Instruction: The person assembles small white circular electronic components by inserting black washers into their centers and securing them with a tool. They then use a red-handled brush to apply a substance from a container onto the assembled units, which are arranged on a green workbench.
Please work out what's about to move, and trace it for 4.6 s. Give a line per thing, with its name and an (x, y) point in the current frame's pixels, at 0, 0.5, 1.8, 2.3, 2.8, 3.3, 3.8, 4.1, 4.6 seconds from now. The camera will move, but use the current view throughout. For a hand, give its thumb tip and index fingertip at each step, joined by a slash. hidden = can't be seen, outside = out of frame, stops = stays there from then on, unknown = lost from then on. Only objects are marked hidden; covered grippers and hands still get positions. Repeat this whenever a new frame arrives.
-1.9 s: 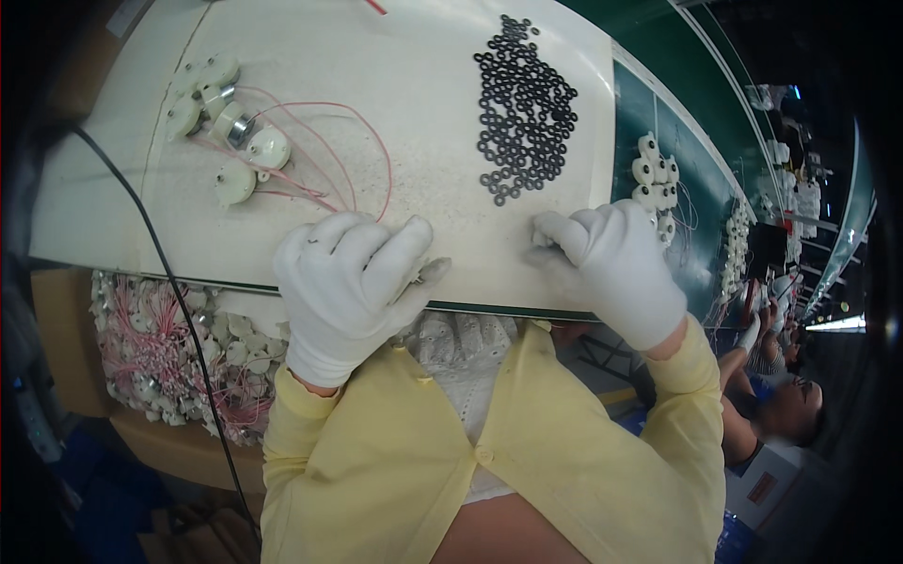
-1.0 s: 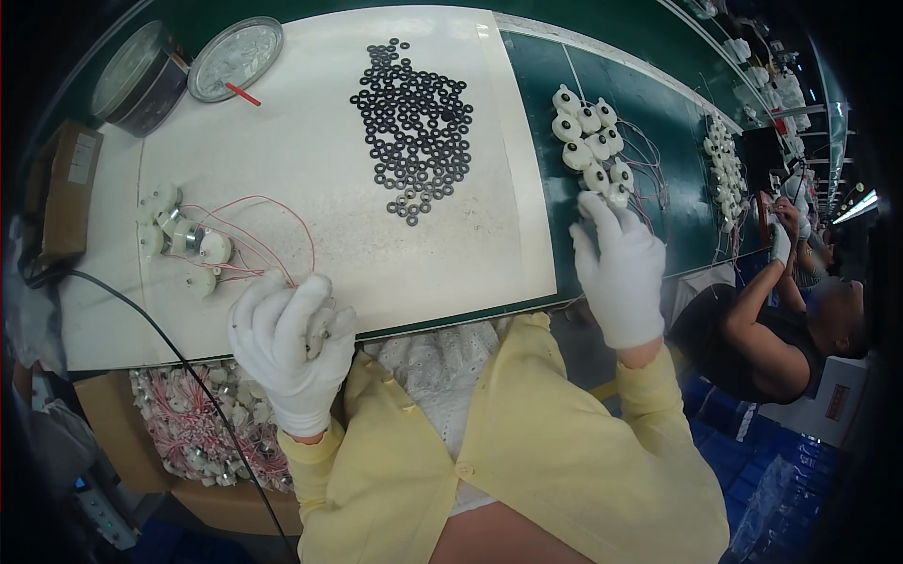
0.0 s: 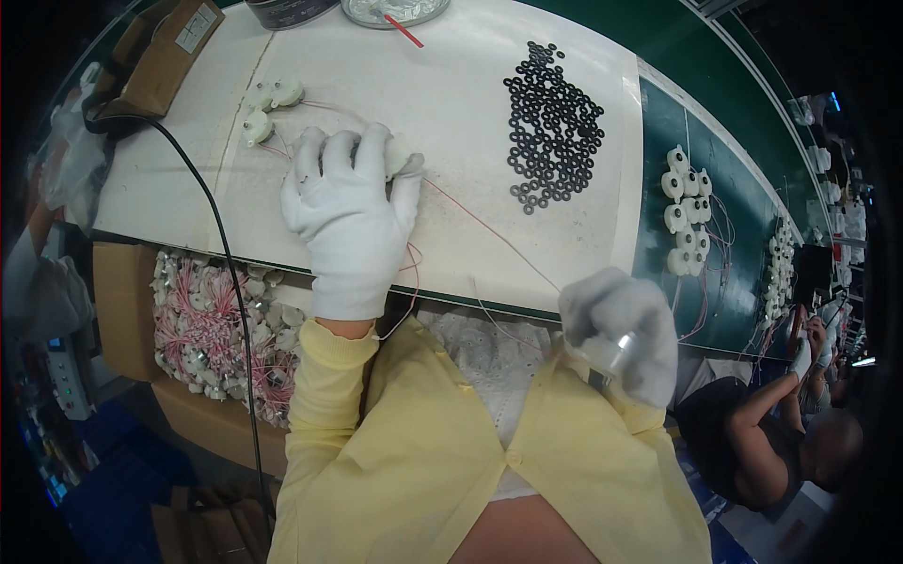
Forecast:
white round geared motor with wires: (610, 350) (702, 350) (564, 238) (565, 259) (615, 252) (615, 248) (661, 239) stops
white round geared motor with wires: (397, 159) (384, 191) (420, 226) (429, 232) (434, 217) (423, 226) (399, 234) (525, 297) (621, 270)
left hand: (408, 167)/(385, 131) (404, 198)/(374, 153) (460, 238)/(446, 192) (455, 229)/(448, 189) (422, 210)/(431, 182) (410, 218)/(418, 180) (389, 218)/(403, 169) (531, 307)/(537, 209) (297, 84)/(283, 71)
right hand: (626, 396)/(602, 324) (710, 331)/(688, 305) (562, 238)/(568, 229) (556, 262)/(580, 254) (627, 252)/(628, 240) (602, 248)/(622, 227) (614, 285)/(642, 240) (509, 334)/(509, 254) (595, 280)/(603, 234)

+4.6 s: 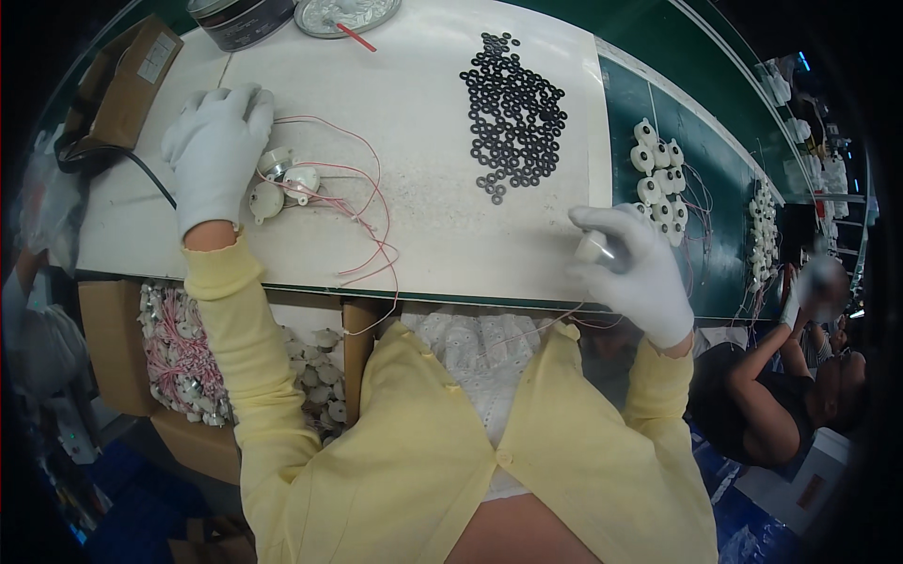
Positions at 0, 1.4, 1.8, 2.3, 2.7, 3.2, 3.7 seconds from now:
white round geared motor with wires: (598, 250) (521, 205) (529, 248) (530, 238) (676, 290) (692, 178) (688, 166)
white round geared motor with wires: hidden hidden hidden hidden (397, 196) (373, 200) (387, 230)
left hand: (260, 101)/(246, 89) (420, 203)/(413, 166) (418, 200)/(412, 169) (410, 193)/(410, 166) (403, 194)/(405, 169) (388, 197)/(395, 166) (396, 212)/(416, 172)
right hand: (574, 264)/(577, 216) (517, 217)/(523, 188) (521, 258)/(534, 237) (532, 241)/(532, 218) (697, 287)/(636, 257) (696, 168)/(688, 154) (716, 155)/(726, 134)

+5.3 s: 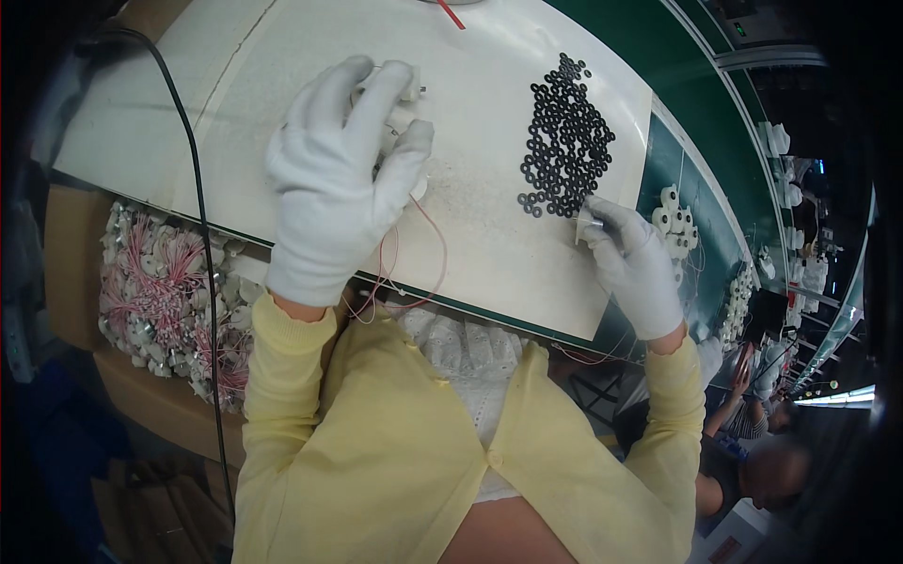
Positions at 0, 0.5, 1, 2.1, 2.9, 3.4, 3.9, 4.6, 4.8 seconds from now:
white round geared motor with wires: (590, 226) (586, 231) (572, 286) (694, 278) (692, 253) stops
white round geared motor with wires: hidden (372, 185) (364, 195) (285, 200) (279, 258) (608, 328) (596, 334) (621, 391) (615, 377)
left hand: (413, 124)/(410, 74) (381, 194)/(384, 145) (386, 199)/(382, 143) (302, 192)/(292, 147) (289, 317)/(238, 194) (403, 161)/(406, 126) (417, 94)/(408, 62) (468, 204)/(486, 169) (468, 206)/(487, 172)
right hand: (591, 233)/(590, 205) (590, 245)/(590, 219) (579, 284)/(578, 270) (688, 287)/(689, 275) (763, 285)/(727, 239) (622, 262)/(563, 305) (569, 352)/(571, 321) (616, 384)/(588, 344) (596, 330)/(586, 302)

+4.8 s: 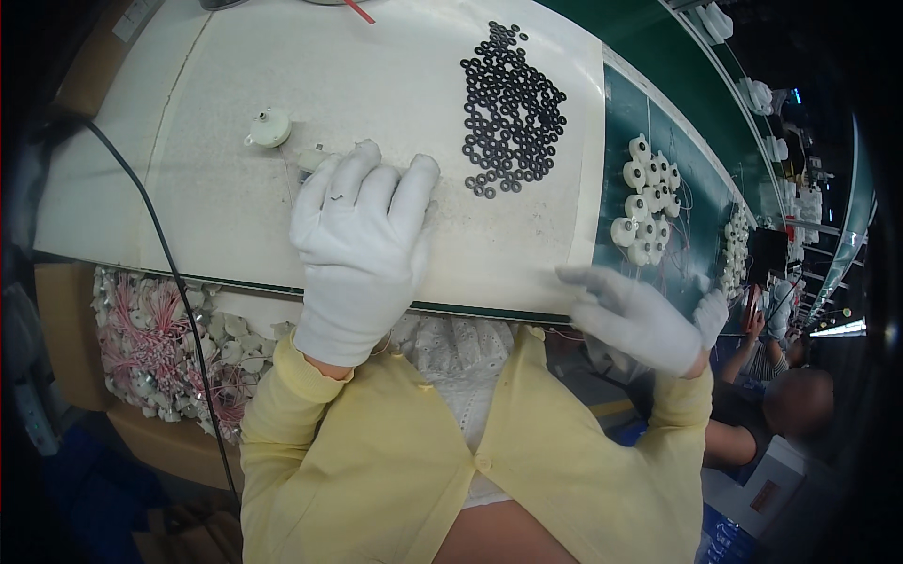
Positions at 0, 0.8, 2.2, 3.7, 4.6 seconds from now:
white round geared motor with wires: (610, 352) (553, 196) (541, 248) (671, 231) (673, 232)
left hand: (415, 204)/(424, 165) (423, 214)/(432, 168) (421, 211)/(431, 171) (395, 208)/(409, 168) (394, 209)/(408, 169)
right hand: (579, 307)/(567, 277) (549, 207)/(542, 174) (581, 317)/(558, 294) (673, 246)/(677, 231) (666, 243)/(674, 235)

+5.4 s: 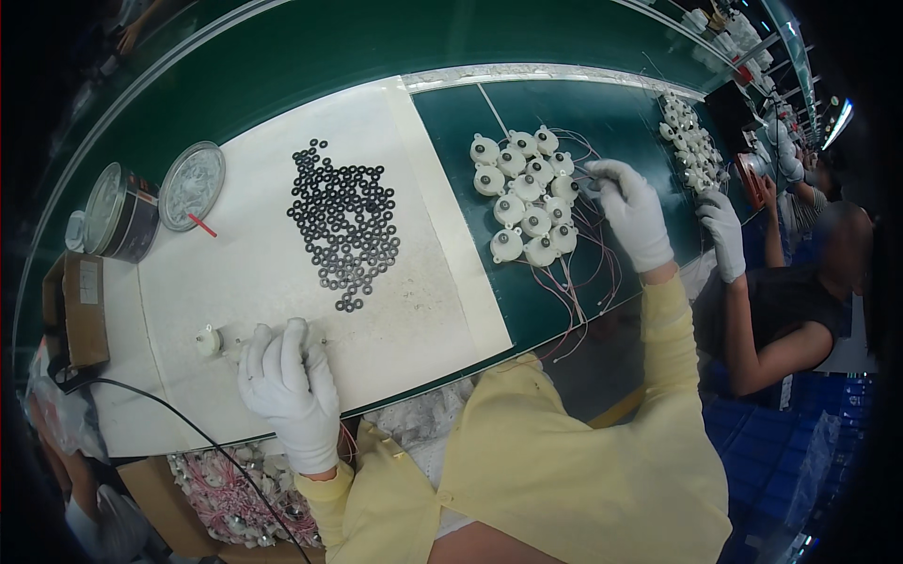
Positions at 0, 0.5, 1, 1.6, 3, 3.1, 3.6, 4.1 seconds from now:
white round geared motor with wires: hidden (322, 370) (486, 340) (460, 284) (400, 282) (394, 281) (418, 315) (443, 276)
left hand: (311, 349)/(296, 323) (327, 382)/(310, 350) (271, 347)/(256, 328) (289, 373)/(260, 357) (318, 360)/(285, 335) (318, 360)/(285, 336) (317, 361)/(284, 336) (307, 358)/(282, 334)
right hand: (601, 184)/(589, 169) (590, 202)/(580, 159) (473, 268)/(454, 361) (442, 285)/(450, 263) (400, 288)/(391, 269) (397, 285)/(385, 267) (423, 329)/(414, 303) (443, 265)/(443, 249)

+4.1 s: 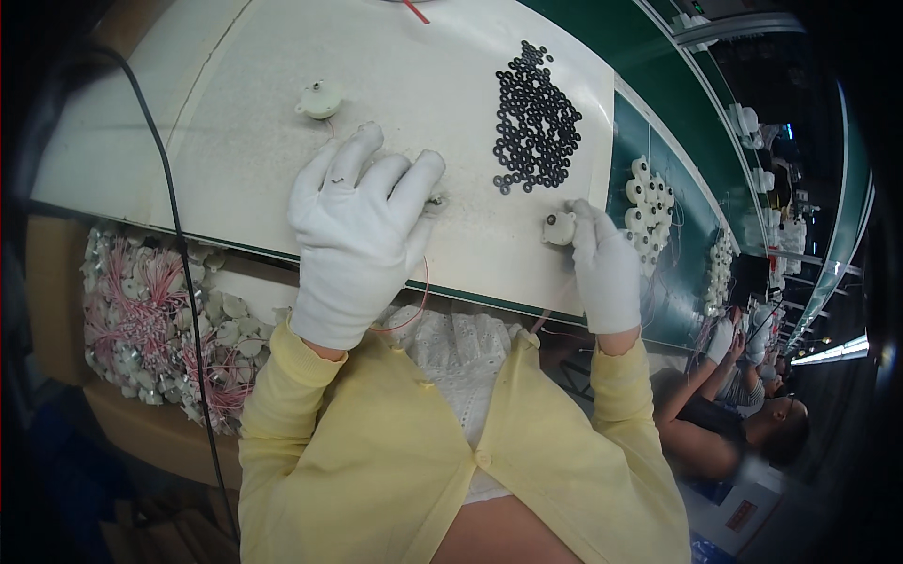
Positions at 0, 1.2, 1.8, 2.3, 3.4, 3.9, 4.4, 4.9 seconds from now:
white round geared motor with wires: (560, 227) (680, 230) (665, 202) hidden hidden hidden hidden hidden
white round geared motor with wires: hidden (410, 203) (369, 195) (615, 290) (553, 226) (560, 201) (544, 197) (538, 226)
white round geared motor with wires: hidden hidden hidden (369, 174) (382, 191) stops
left hand: (416, 204)/(432, 161) (398, 195)/(411, 160) (379, 197)/(361, 142) (619, 275)/(646, 240) (391, 186)/(379, 164) stops
right hand: (574, 220)/(571, 208) (676, 239)/(679, 215) (667, 219)/(677, 193) (665, 233)/(565, 192) (550, 223)/(548, 207) (563, 201)/(556, 177) (547, 196)/(541, 173) (532, 234)/(540, 212)

